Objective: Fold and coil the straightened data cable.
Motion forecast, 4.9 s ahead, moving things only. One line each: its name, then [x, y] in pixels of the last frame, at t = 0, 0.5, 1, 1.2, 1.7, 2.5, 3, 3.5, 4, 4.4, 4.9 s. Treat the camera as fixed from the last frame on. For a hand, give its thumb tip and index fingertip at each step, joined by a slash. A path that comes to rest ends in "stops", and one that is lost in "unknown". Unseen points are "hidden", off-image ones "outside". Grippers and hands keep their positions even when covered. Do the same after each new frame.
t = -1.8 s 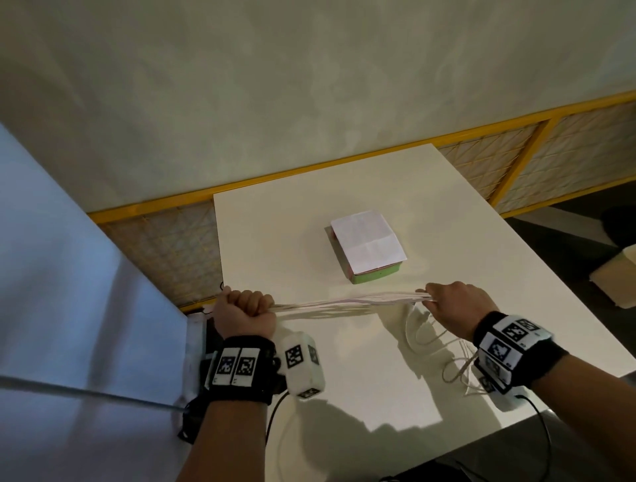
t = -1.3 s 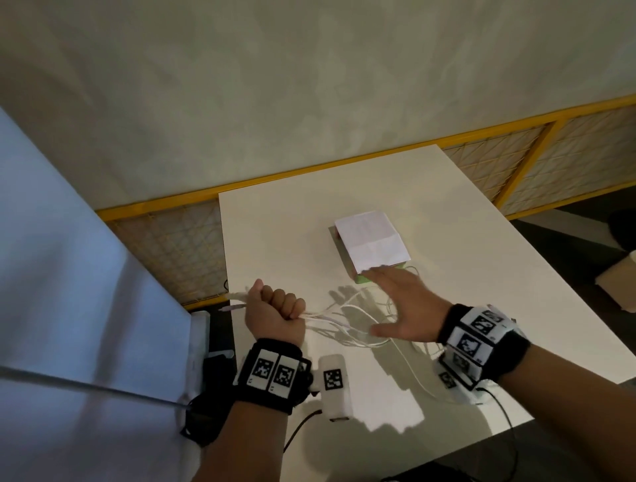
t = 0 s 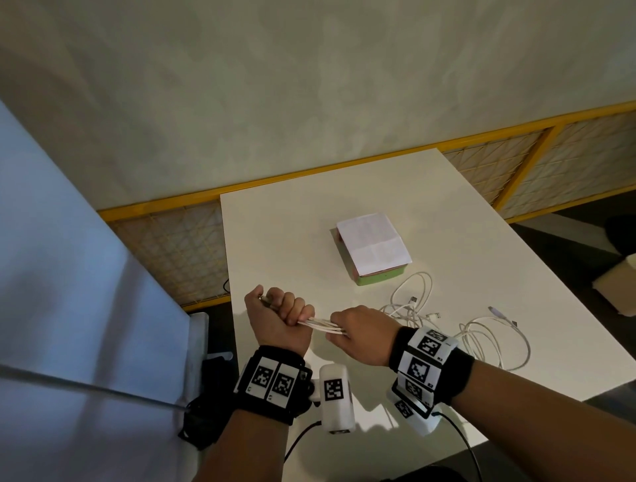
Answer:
white data cable bundle: [324, 326] [328, 297] [350, 278] [356, 266] [335, 265] [343, 255] [343, 257] [342, 263] [318, 260] [306, 270] [312, 277]
left hand: [266, 287]/[278, 308] [270, 276]/[281, 269] [350, 284]/[349, 300] [347, 277]/[347, 298] [375, 287]/[358, 272] [365, 270]/[356, 287] [356, 275]/[358, 290] [362, 273]/[356, 287] [337, 242]/[333, 271] [334, 258]/[319, 277] [331, 267]/[317, 290]
right hand: [326, 331]/[342, 336] [342, 298]/[358, 303] [352, 277]/[370, 284] [356, 270]/[372, 270] [342, 238]/[351, 265] [345, 241]/[330, 234] [343, 222]/[327, 234] [340, 250]/[329, 241] [334, 336]/[337, 349] [356, 327]/[374, 330] [353, 274]/[363, 269]

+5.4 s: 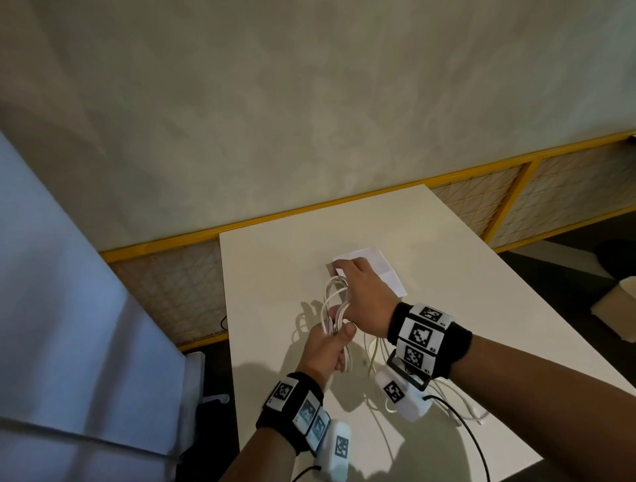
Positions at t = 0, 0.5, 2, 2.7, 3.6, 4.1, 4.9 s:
white data cable bundle: [336, 316] [341, 322] [342, 325] [336, 314] [314, 310] [310, 327] [332, 333]
left hand: [361, 323]/[353, 315] [365, 336]/[357, 353] [367, 346]/[367, 334] [357, 337]/[357, 334] [328, 290]/[326, 314] [334, 318]/[322, 344] [333, 329]/[335, 356]
right hand: [342, 310]/[333, 263] [357, 301]/[346, 292] [355, 313]/[328, 304] [331, 294]/[317, 288] [335, 385]/[327, 373] [388, 334]/[378, 337] [355, 321]/[331, 283]

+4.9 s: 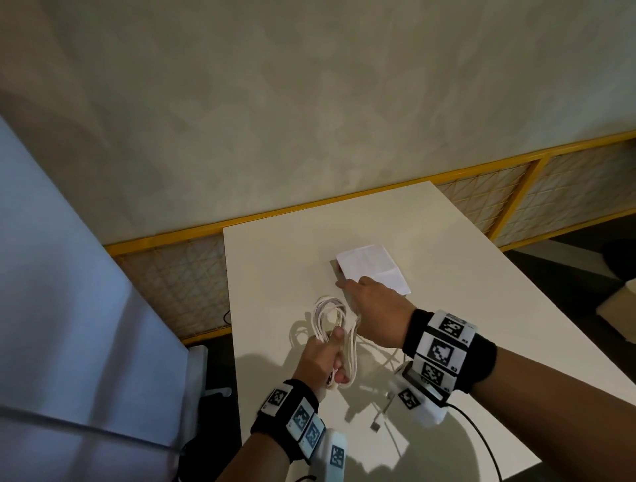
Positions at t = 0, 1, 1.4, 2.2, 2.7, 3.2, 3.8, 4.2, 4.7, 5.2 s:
white data cable bundle: [336, 330] [345, 330] [342, 319] [340, 315] [319, 309] [300, 308] [335, 331] [340, 342] [328, 336] [332, 330]
left hand: [337, 325]/[338, 353] [382, 354]/[377, 352] [366, 342]/[364, 345] [366, 336]/[370, 332] [338, 293]/[341, 307] [326, 301]/[323, 311] [357, 336]/[354, 340] [366, 352]/[363, 356] [348, 335]/[342, 349] [354, 326]/[360, 337]
right hand: [359, 319]/[336, 279] [362, 315]/[336, 305] [358, 310]/[333, 295] [353, 300]/[323, 289] [340, 376]/[328, 356] [359, 347]/[375, 356] [353, 338]/[359, 334] [355, 346]/[349, 315] [371, 312]/[359, 317] [363, 314]/[362, 332]

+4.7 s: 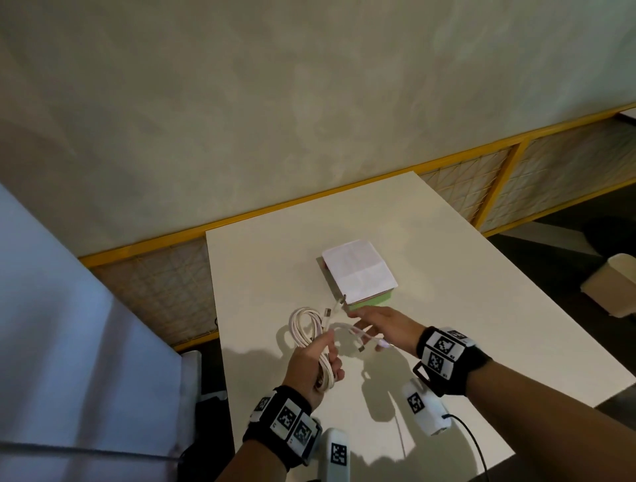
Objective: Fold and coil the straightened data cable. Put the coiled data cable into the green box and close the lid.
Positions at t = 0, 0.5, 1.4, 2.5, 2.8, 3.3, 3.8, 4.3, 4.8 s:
white data cable bundle: [314, 338] [318, 332] [316, 332] [320, 305] [321, 291] [328, 285] [330, 284] [332, 284] [326, 288]
left hand: [335, 335]/[329, 350] [340, 325]/[346, 336] [332, 322]/[344, 319] [339, 318]/[341, 319] [337, 292]/[332, 304] [346, 287]/[337, 297] [348, 288]/[343, 297] [348, 288]/[343, 297] [343, 287]/[337, 301]
right hand: [356, 311]/[345, 316] [349, 313]/[348, 332] [328, 332]/[332, 302] [386, 318]/[380, 290] [384, 317]/[368, 290] [386, 323]/[375, 296] [386, 316]/[376, 297] [402, 335]/[396, 329] [402, 341]/[397, 332]

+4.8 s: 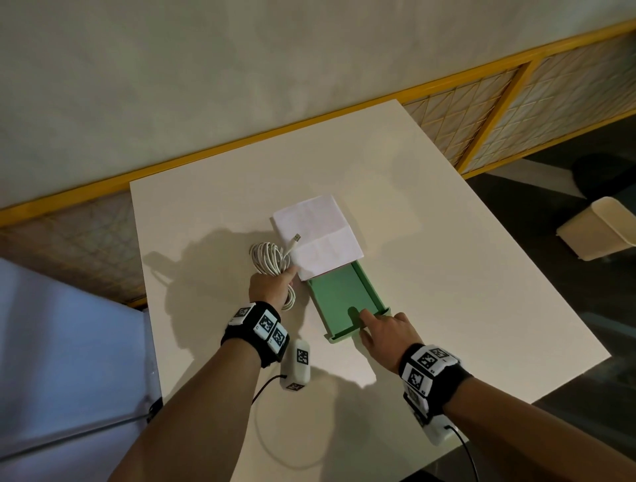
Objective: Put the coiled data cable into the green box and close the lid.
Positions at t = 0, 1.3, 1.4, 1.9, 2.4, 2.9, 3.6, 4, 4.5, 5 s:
white data cable bundle: [273, 264] [329, 291] [330, 292] [340, 292] [340, 291] [332, 304] [333, 282] stops
left hand: [295, 263]/[288, 279] [347, 312]/[357, 309] [355, 339]/[353, 317] [378, 356]/[366, 310] [371, 349]/[346, 300] [306, 275]/[308, 245] [321, 285]/[311, 255] [317, 288]/[312, 255] stops
right hand: [363, 327]/[358, 314] [324, 301]/[334, 300] [326, 304]/[335, 308] [330, 298]/[332, 286] [334, 295]/[335, 295] [339, 316]/[348, 315] [340, 295]/[350, 298] [339, 285]/[353, 265] [324, 294]/[339, 266] [340, 300]/[346, 275]

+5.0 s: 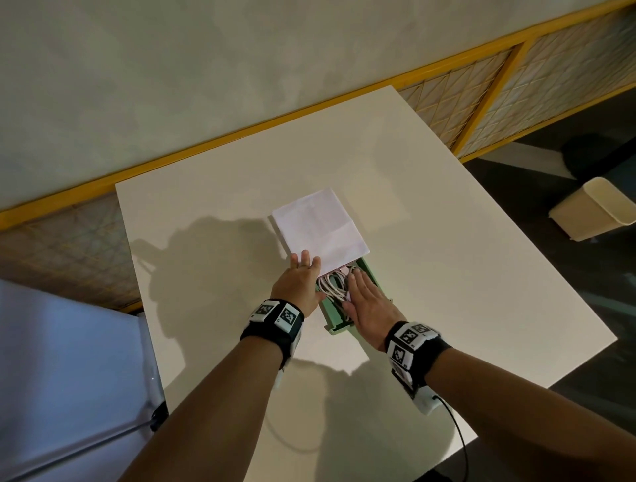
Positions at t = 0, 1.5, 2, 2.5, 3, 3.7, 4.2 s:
white data cable bundle: [337, 284] [339, 279] [339, 279] [339, 279] [329, 276] stops
left hand: [323, 290]/[315, 254] [302, 262]/[295, 241] [307, 275]/[295, 247] [306, 274]/[294, 247] [306, 273]/[295, 249] [308, 274]/[299, 254] [308, 274]/[299, 254]
right hand: [349, 301]/[352, 272] [370, 303]/[368, 256] [359, 289]/[352, 254] [347, 276]/[349, 256] [336, 295]/[340, 290] [335, 272]/[338, 261] [358, 298]/[352, 288]

